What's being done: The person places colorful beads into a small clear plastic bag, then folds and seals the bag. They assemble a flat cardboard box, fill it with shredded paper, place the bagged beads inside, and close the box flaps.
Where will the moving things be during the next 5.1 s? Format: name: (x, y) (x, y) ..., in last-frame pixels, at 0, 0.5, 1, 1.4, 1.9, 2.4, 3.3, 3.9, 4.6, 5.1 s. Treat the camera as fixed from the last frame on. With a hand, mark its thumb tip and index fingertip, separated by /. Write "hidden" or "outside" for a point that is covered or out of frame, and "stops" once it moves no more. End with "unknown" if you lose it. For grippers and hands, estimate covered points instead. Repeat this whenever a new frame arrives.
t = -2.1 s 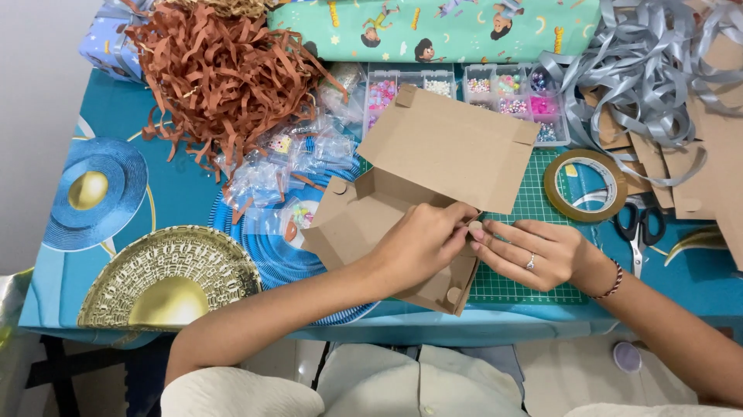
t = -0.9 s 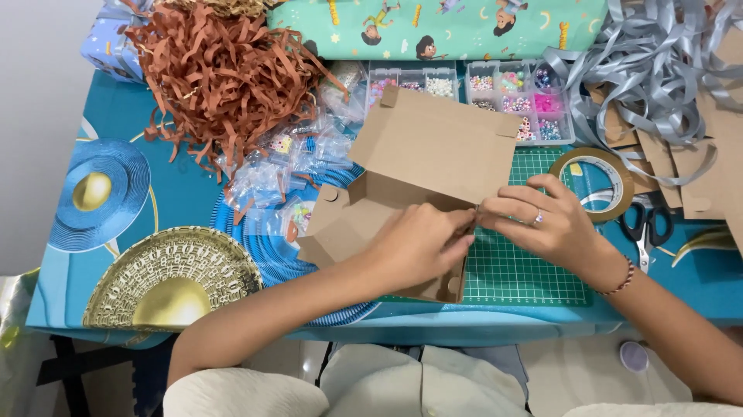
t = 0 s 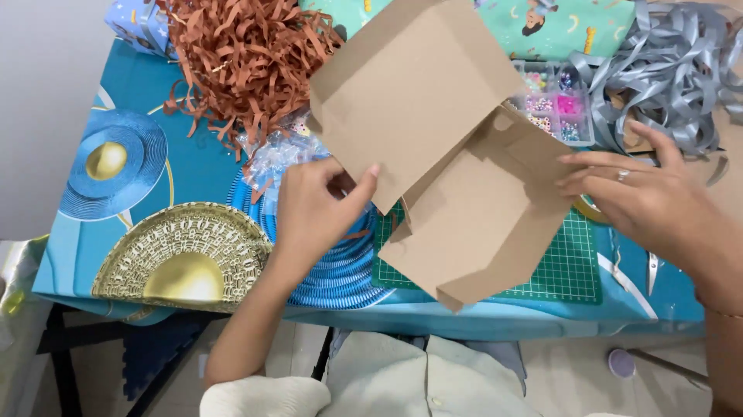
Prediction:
brown cardboard box: (447, 156) (444, 168) (450, 162) (409, 220) (412, 211) (408, 209) (414, 206) (424, 207) (428, 211) (430, 209)
left hand: (377, 171)/(356, 205) (480, 303)/(478, 255) (476, 249)/(518, 226) (466, 260)/(492, 255) (497, 274)/(496, 265) (478, 266)/(508, 257) (434, 252)/(431, 256) (462, 248)/(450, 256) (442, 275)/(461, 258) (436, 262)/(444, 252)
right hand: (591, 195)/(573, 202) (464, 335)/(472, 317) (481, 288)/(476, 286) (501, 300)/(503, 302) (505, 279)/(510, 276) (501, 264)/(507, 263) (462, 265)/(469, 281) (464, 262)/(473, 273) (471, 262)/(477, 236) (466, 271)/(469, 258)

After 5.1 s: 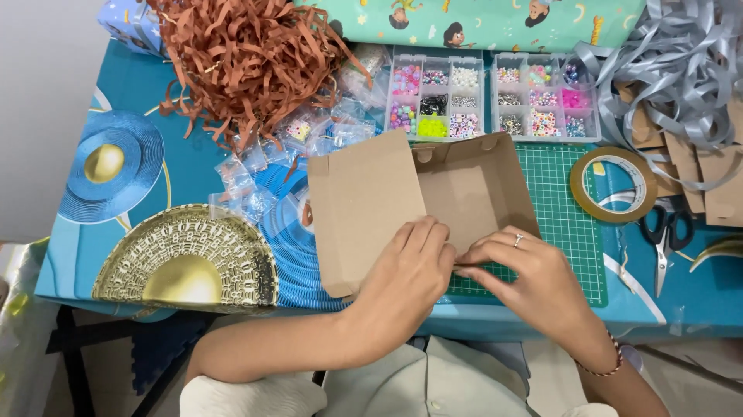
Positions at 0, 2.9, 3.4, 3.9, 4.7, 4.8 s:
brown cardboard box: (423, 211) (428, 187) (432, 190) stops
left hand: (429, 266)/(437, 255) (406, 243)/(421, 230) (412, 250)/(425, 238) stops

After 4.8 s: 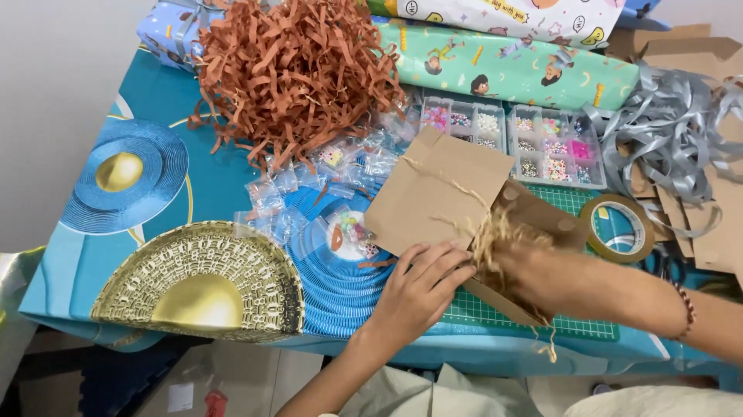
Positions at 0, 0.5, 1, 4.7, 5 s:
brown cardboard box: (478, 222) (476, 225) (481, 225) (503, 237) (500, 230)
bunch of tan shredded paper: (504, 246) (517, 271) (563, 250) stops
left hand: (450, 277)/(471, 270) (456, 277)/(474, 267) (452, 278)/(474, 270) (385, 28)/(395, 28) (489, 361)/(501, 310)
right hand: (530, 282)/(510, 267) (493, 252)/(465, 242) (596, 335)/(539, 299) (557, 300)/(516, 231) (548, 352)/(517, 300)

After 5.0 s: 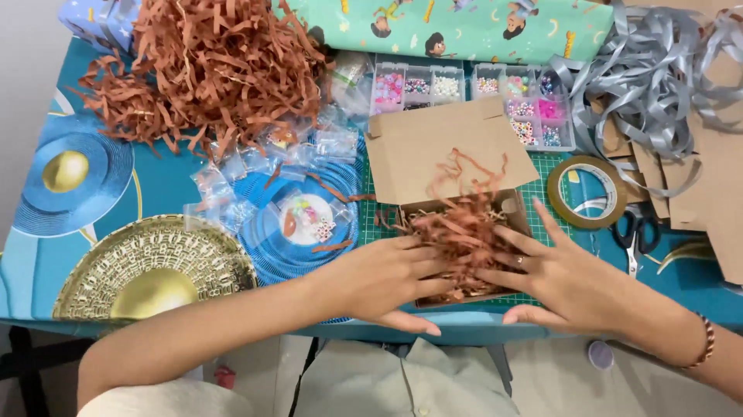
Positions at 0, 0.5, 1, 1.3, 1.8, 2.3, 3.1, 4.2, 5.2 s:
brown cardboard box: (455, 199) (463, 208) (463, 218) (471, 203) stops
bunch of tan shredded paper: (493, 215) (468, 227) (447, 237) (472, 212) stops
handful of rust-orange shredded paper: (462, 241) (479, 262) (456, 286) (470, 254) (461, 250) stops
small clear bag of pastel beads: (304, 212) (304, 212) (304, 212) (304, 212) (304, 212) (304, 212) (295, 210) (289, 191) (450, 245)
left hand: (436, 335)/(455, 282) (472, 287)/(471, 238) (435, 340)/(417, 289) (442, 298)/(439, 237) (441, 323)/(441, 271) (277, 202)/(264, 198) (310, 215)/(294, 194) (298, 200)/(274, 178) (423, 229)/(416, 209)
right hand: (503, 321)/(473, 270) (494, 233)/(482, 180) (480, 341)/(469, 285) (520, 300)/(491, 231) (507, 318)/(473, 266) (555, 325)/(517, 275) (551, 318)/(517, 280) (552, 304)/(524, 277) (557, 311)/(531, 283)

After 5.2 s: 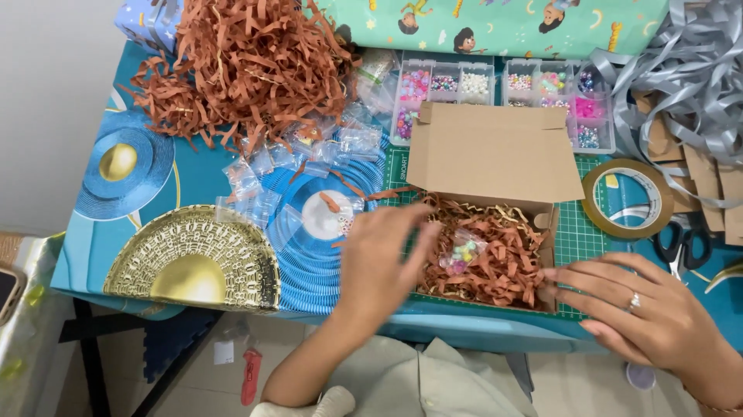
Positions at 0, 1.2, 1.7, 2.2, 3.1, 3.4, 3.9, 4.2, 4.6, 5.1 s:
brown cardboard box: (490, 204) (490, 204) (490, 204) (491, 196) (498, 189) (479, 248) (446, 243) (446, 234) stops
small clear bag of white patterned beads: (347, 222) (507, 270) (503, 262) (503, 262) (503, 262) hidden hidden hidden hidden hidden
left hand: (438, 228)/(433, 208) (526, 288)/(523, 224) (392, 198)/(390, 182) (429, 201)/(427, 197) (469, 235)/(475, 224) (544, 356)/(490, 318) (501, 324)/(490, 323) (475, 294)/(474, 317) (495, 306)/(493, 306) (486, 304)/(489, 303)
right hand: (581, 322)/(554, 291) (533, 260)/(521, 245) (536, 235)/(543, 222) (583, 184)/(587, 197) (600, 160)/(616, 140) (585, 276)/(588, 281) (543, 316)/(537, 303) (507, 311)/(510, 308) (509, 312)/(522, 311) (504, 317)/(515, 310)

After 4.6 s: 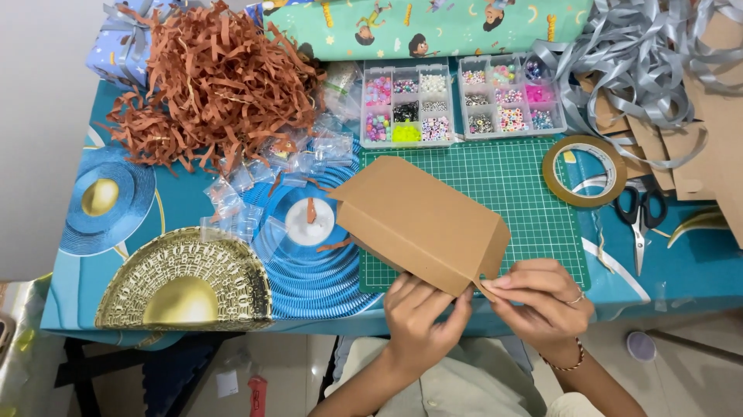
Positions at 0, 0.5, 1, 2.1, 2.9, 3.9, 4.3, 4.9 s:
brown cardboard box: (420, 226) (418, 224) (414, 221) (408, 216) (485, 233) (473, 228) stops
left hand: (467, 283)/(465, 284) (460, 284)/(462, 283) (452, 288)/(460, 275) (428, 302)/(438, 292) (410, 257)/(400, 268) (433, 286)/(426, 281) (445, 281)/(429, 287) (433, 283)/(433, 286)
right hand: (483, 289)/(493, 286) (479, 295)/(488, 286) (466, 290)/(469, 284) (466, 266)/(486, 262) (585, 262)/(579, 248) (460, 279)/(457, 280) (471, 289)/(469, 275) (470, 288)/(469, 289)

